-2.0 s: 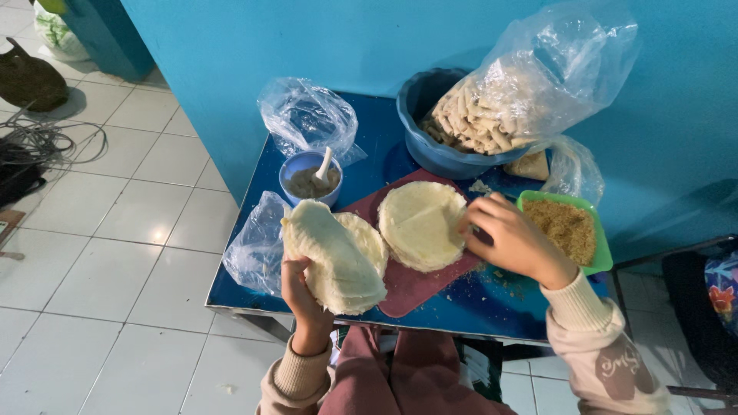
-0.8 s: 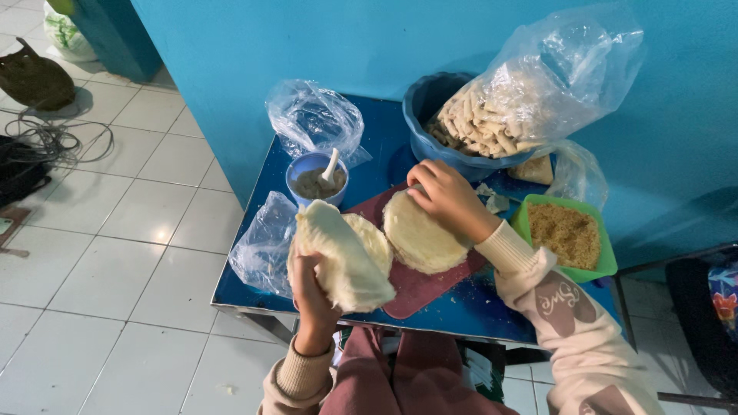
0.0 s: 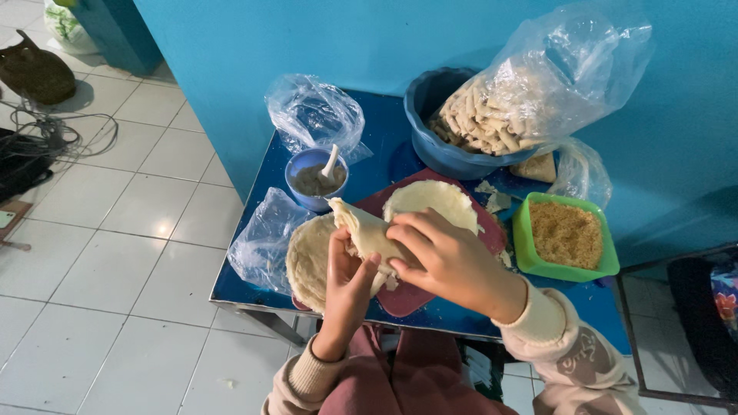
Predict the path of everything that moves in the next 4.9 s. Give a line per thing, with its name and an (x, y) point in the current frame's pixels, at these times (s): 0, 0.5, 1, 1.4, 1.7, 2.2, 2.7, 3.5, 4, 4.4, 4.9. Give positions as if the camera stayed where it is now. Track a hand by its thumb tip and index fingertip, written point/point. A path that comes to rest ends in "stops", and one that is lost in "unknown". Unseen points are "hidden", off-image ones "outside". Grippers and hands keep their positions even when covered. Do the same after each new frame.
stack of round spring roll wrappers: (369, 239) (362, 236) (358, 235) (364, 236) (360, 235) (363, 245) (348, 256) (321, 259) (323, 260) (354, 245) (363, 233)
thin round spring roll wrapper: hidden hidden hidden hidden hidden (386, 233) (408, 197) (422, 225) (422, 224) (423, 225) (432, 212)
left hand: (376, 256)/(361, 228) (372, 249)/(357, 223) (373, 253)/(351, 227) (371, 248)/(355, 222) (366, 246)/(355, 226) (357, 253)/(347, 226) (310, 270)/(319, 254) (295, 268)/(299, 241) (296, 267)/(301, 245) (335, 251)/(332, 225) (367, 249)/(356, 221)
right hand: (393, 264)/(392, 235) (387, 250)/(385, 235) (387, 260)/(387, 245) (384, 245)/(386, 236) (380, 259)/(387, 240) (379, 230)/(375, 208) (428, 153)/(440, 152) (432, 199)/(433, 196) (444, 191)/(448, 188) (438, 197)/(452, 178) (385, 260)/(389, 239)

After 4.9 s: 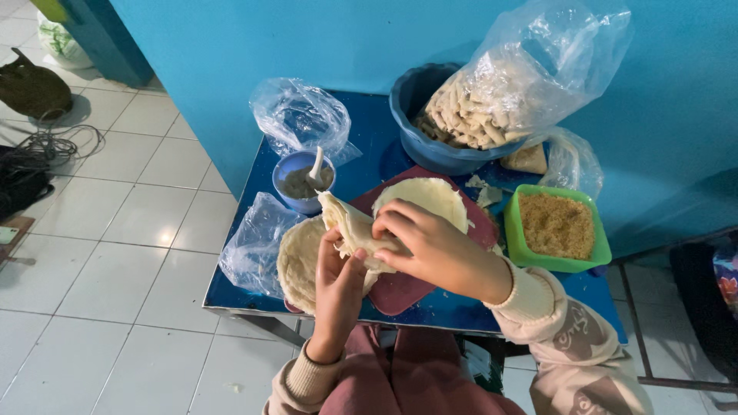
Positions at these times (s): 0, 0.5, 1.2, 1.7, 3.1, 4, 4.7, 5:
stack of round spring roll wrappers: (355, 233) (356, 237) (353, 239) (364, 245) (371, 250) (362, 247) stops
left hand: (361, 249)/(350, 222) (361, 255)/(349, 230) (371, 261)/(362, 257) (363, 258)/(358, 236) (367, 265)/(358, 236) (355, 264)/(350, 230) (376, 266)/(358, 228) (382, 266)/(364, 240)
right hand: (377, 259)/(380, 238) (381, 271)/(385, 247) (382, 264)/(385, 253) (385, 245)/(390, 240) (388, 232)/(394, 230) (392, 261)/(385, 260) (381, 278)/(380, 249) (394, 263)/(392, 244)

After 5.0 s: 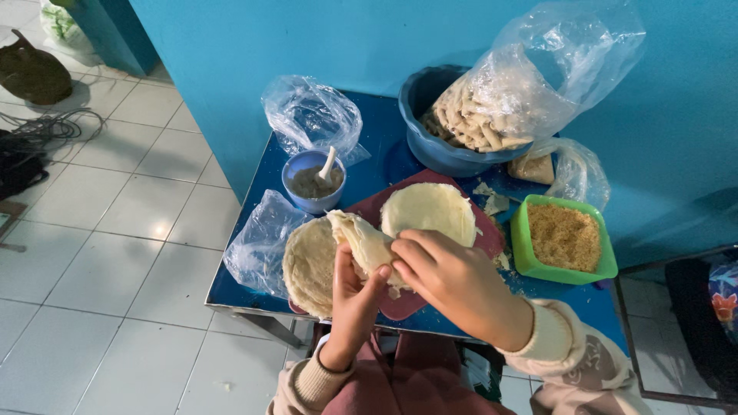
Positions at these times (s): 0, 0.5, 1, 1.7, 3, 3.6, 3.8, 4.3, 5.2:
stack of round spring roll wrappers: (367, 246) (361, 243) (371, 252) (379, 262) (334, 260) (342, 261) stops
thin round spring roll wrapper: hidden hidden (387, 247) (398, 240) (472, 191) (428, 227) (427, 227) (407, 206) (430, 226)
left hand: (385, 269)/(368, 242) (379, 264)/(362, 241) (376, 266)/(358, 236) (369, 274)/(355, 231) (307, 274)/(316, 253) (317, 277)/(325, 261) (317, 275)/(326, 263) (313, 271)/(323, 253) (314, 274)/(322, 269)
right hand: (400, 267)/(399, 248) (395, 265)/(394, 251) (395, 237)/(399, 227) (405, 217)/(412, 208) (477, 148)/(479, 156) (445, 209)/(441, 193) (437, 206)/(435, 195) (423, 188)/(406, 177) (466, 220)/(442, 192)

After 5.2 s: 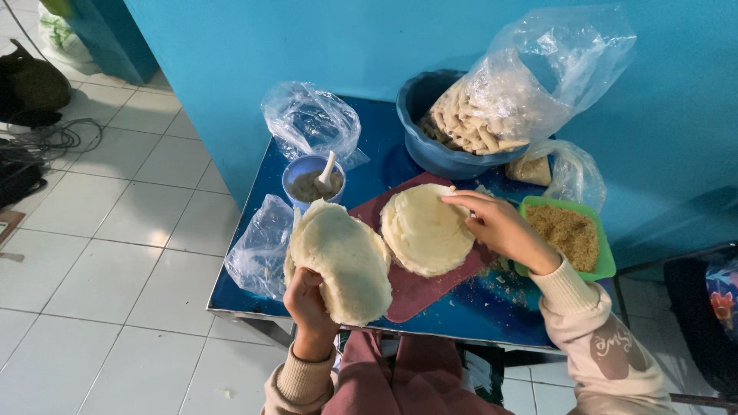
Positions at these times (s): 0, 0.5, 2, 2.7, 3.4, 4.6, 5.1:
stack of round spring roll wrappers: (340, 263) (340, 263) (373, 242) (384, 266) (351, 272) (340, 267) (340, 265)
thin round spring roll wrapper: hidden hidden hidden (397, 260) (437, 212) (428, 229) (425, 232)
left hand: (314, 278)/(322, 273) (315, 278)/(325, 260) (376, 262)/(368, 240) (366, 276)/(371, 249) (309, 270)/(324, 273) (305, 269)/(317, 245) (308, 268)/(317, 241)
right hand: (465, 222)/(441, 195) (398, 228)/(418, 221) (383, 275)/(394, 237) (382, 264)/(390, 242) (450, 183)/(461, 176) (462, 195)/(458, 181) (411, 219)/(405, 191)

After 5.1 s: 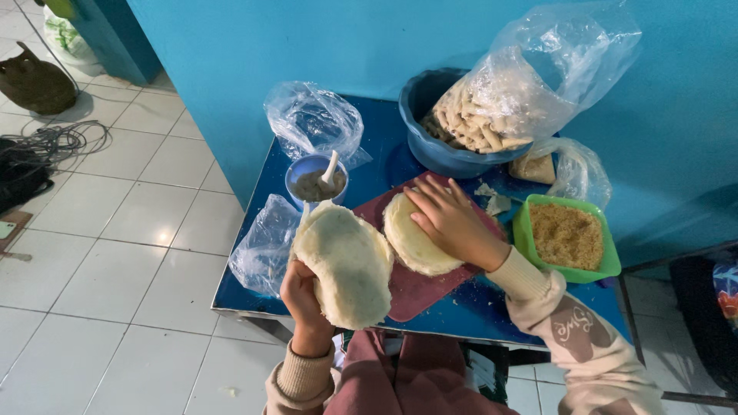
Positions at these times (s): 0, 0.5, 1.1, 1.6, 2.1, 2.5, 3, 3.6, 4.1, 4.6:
stack of round spring roll wrappers: (344, 264) (385, 257) (386, 251) (379, 255) (373, 255) (377, 257) (382, 260) (378, 255) stops
left hand: (311, 267)/(320, 240) (368, 262)/(367, 242) (372, 266)/(370, 244) (365, 262)/(360, 239) (385, 270)/(360, 241) (385, 275)/(364, 241) (385, 270)/(371, 245) (370, 259)/(363, 245) (394, 277)/(367, 247) (389, 276)/(366, 246)
right hand: (414, 218)/(408, 190) (404, 246)/(403, 233) (418, 231)/(410, 217) (399, 261)/(398, 248) (401, 274)/(382, 259) (401, 270)/(388, 245) stops

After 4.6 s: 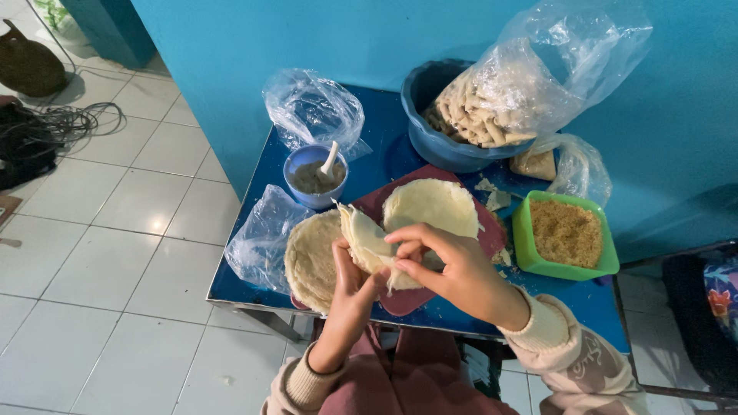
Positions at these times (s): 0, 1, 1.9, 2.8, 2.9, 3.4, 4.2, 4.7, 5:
stack of round spring roll wrappers: (372, 246) (373, 242) (384, 253) (395, 264) (393, 268) (314, 257) (321, 256) (327, 257) (332, 259)
thin round spring roll wrapper: hidden hidden (397, 251) (403, 255) (405, 252) (476, 196) (425, 220) stops
left hand: (386, 270)/(364, 239) (383, 260)/(365, 226) (382, 268)/(367, 222) (373, 261)/(372, 237) (366, 273)/(370, 253) (278, 262)/(298, 232) (285, 253)/(309, 229) (296, 251)/(318, 235) (306, 252)/(320, 223)
right hand: (404, 266)/(392, 239) (404, 259)/(393, 238) (392, 230)/(393, 218) (404, 214)/(411, 203) (413, 208)/(420, 196) (469, 163)/(476, 158) (449, 189)/(453, 177) (403, 231)/(412, 222) (390, 220)/(404, 215)

